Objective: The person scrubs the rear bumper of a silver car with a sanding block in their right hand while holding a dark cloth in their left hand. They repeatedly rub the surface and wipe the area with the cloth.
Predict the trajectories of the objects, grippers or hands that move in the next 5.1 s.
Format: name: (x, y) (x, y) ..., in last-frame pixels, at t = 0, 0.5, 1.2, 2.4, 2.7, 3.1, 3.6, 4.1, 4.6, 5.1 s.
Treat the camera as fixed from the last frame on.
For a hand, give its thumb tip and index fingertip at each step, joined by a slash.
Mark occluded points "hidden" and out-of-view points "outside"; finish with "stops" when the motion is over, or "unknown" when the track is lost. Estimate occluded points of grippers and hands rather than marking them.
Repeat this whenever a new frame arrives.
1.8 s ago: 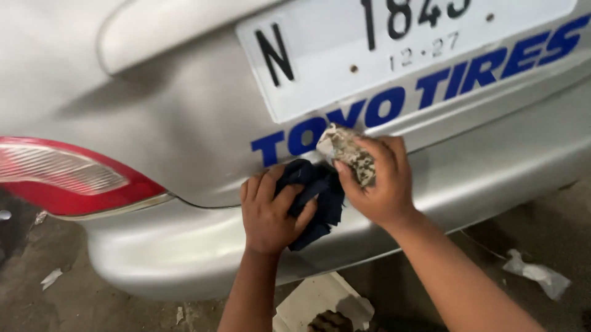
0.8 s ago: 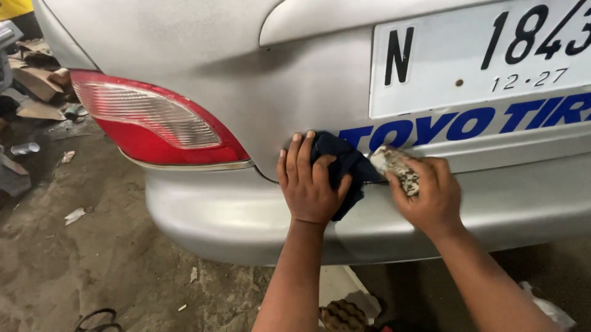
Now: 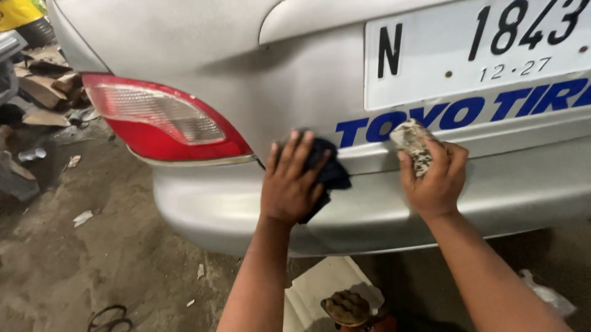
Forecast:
dark blue cloth: (314, 175) (304, 176) (300, 177) (305, 177) (303, 177) (303, 176) (303, 176) (349, 192) (312, 202) (306, 200)
worn mottled sanding block: (415, 147) (384, 168) (358, 191) (363, 191) (363, 189) (362, 189) (364, 188) (384, 171) (362, 193) (360, 195)
left hand: (327, 178)/(333, 150) (315, 178)/(310, 157) (308, 182)/(306, 159) (309, 181)/(307, 159) (311, 181)/(307, 159) (309, 182)/(306, 159) (309, 182)/(306, 158) (360, 205)/(349, 190) (325, 198)/(309, 193) (313, 196)/(304, 190)
right hand: (402, 159)/(426, 142) (381, 186)/(384, 159) (372, 213)/(357, 193) (373, 210)/(358, 188) (375, 209)/(361, 189) (373, 209)/(359, 188) (374, 209)/(363, 188) (384, 183)/(379, 168) (374, 202)/(363, 190) (371, 204)/(359, 195)

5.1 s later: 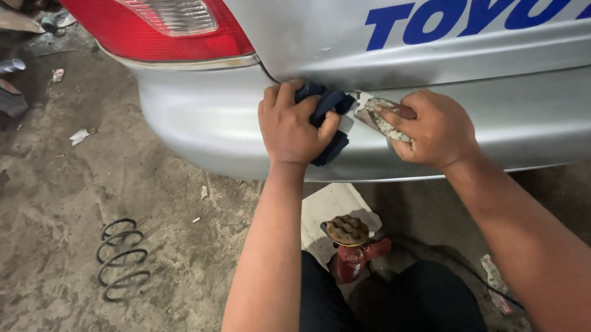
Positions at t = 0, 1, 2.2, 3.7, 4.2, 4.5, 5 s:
dark blue cloth: (320, 116) (320, 119) (322, 118) (372, 125) (299, 145) (304, 151) (293, 175)
worn mottled sanding block: (384, 115) (382, 123) (391, 108) (430, 83) (430, 135) (404, 138) (363, 167)
left hand: (330, 111)/(318, 103) (326, 110)/(317, 104) (322, 111)/(318, 102) (384, 129)/(370, 110) (304, 150)/(289, 127) (307, 157)/(293, 131) (296, 191)/(290, 165)
right hand: (396, 125)/(383, 115) (393, 130)/(383, 120) (398, 129)/(391, 111) (427, 103)/(433, 90) (399, 149)/(426, 131) (382, 167)/(410, 133) (348, 195)/(369, 167)

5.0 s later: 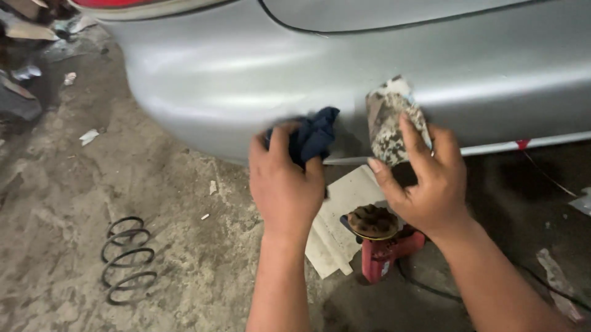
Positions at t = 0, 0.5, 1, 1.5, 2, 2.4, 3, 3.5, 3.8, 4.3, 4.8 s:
dark blue cloth: (303, 140) (302, 214) (302, 245) (288, 223) (290, 140) (324, 121) (336, 105) (310, 98) (387, 83) outside (519, 66)
worn mottled sanding block: (396, 122) (321, 198) (326, 229) (312, 209) (437, 72) (431, 93) (485, 69) (498, 67) (556, 60) outside outside
left hand: (308, 161)/(299, 127) (306, 200)/(296, 195) (302, 228)/(295, 230) (293, 203)/(287, 201) (274, 119)/(271, 121) (331, 87)/(300, 96) (376, 112)/(336, 74) (335, 98)/(305, 67) (421, 92)/(394, 53) outside (558, 104)/(565, 32)
right hand: (377, 163)/(406, 119) (330, 219)/(328, 196) (330, 245)/(332, 227) (316, 218)/(317, 206) (408, 128)/(442, 77) (415, 142)/(442, 85) (467, 116)/(475, 96) (488, 102)/(487, 69) (547, 94)/(524, 79) outside outside

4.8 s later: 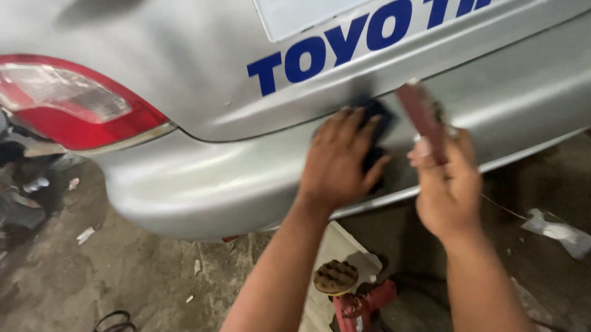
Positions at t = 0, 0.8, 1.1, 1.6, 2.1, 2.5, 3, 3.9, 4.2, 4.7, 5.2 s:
dark blue cloth: (358, 140) (251, 189) (248, 192) (245, 193) (244, 193) (244, 193) (247, 190) (248, 188) (250, 188) (275, 183) (275, 182)
worn mottled sanding block: (424, 120) (312, 166) (307, 173) (315, 172) (354, 146) (361, 162) (361, 166) (363, 159) (357, 163) stops
left hand: (389, 161)/(377, 117) (282, 193)/(242, 176) (280, 195)/(240, 176) (279, 195)/(239, 178) (275, 197)/(240, 177) (275, 195)/(240, 176) (278, 194)/(241, 174) (279, 193)/(241, 173) (282, 191)/(246, 170) (309, 192)/(280, 166) (309, 191)/(279, 166)
right hand: (424, 145)/(416, 139) (325, 184)/(312, 170) (325, 192)/(304, 169) (326, 187)/(321, 165) (375, 167)/(361, 143) (368, 172)/(361, 162) (342, 171)/(373, 167) (342, 164)/(373, 155) (337, 169)/(368, 156) (333, 172)/(361, 161) (337, 166)/(365, 157)

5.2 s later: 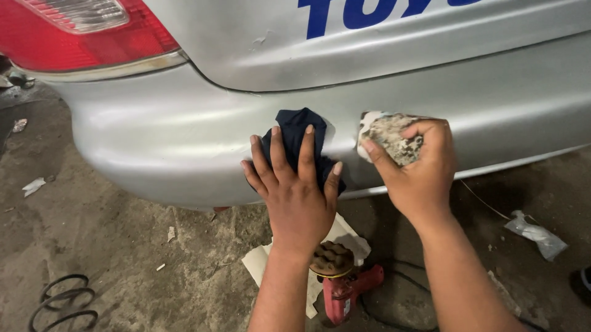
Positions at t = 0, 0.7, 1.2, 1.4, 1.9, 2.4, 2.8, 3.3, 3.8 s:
dark blue cloth: (301, 150) (301, 151) (300, 151) (306, 150) (385, 143) (288, 151) (270, 157) stops
worn mottled sanding block: (397, 139) (402, 142) (410, 139) (432, 130) (488, 127) (414, 133) (374, 144) (380, 142) (397, 142)
left hand: (340, 166)/(310, 131) (340, 166)/(309, 131) (340, 166)/(310, 131) (348, 163)/(321, 127) (415, 162)/(415, 129) (321, 164)/(295, 128) (304, 171)/(274, 134) (305, 164)/(275, 131) (306, 167)/(274, 132)
right hand: (375, 142)/(413, 134) (375, 148)/(416, 139) (385, 143)/(423, 135) (402, 141)/(443, 129) (457, 135)/(500, 133) (388, 138)/(430, 133) (350, 148)/(388, 142) (357, 149)/(392, 138) (372, 149)/(407, 135)

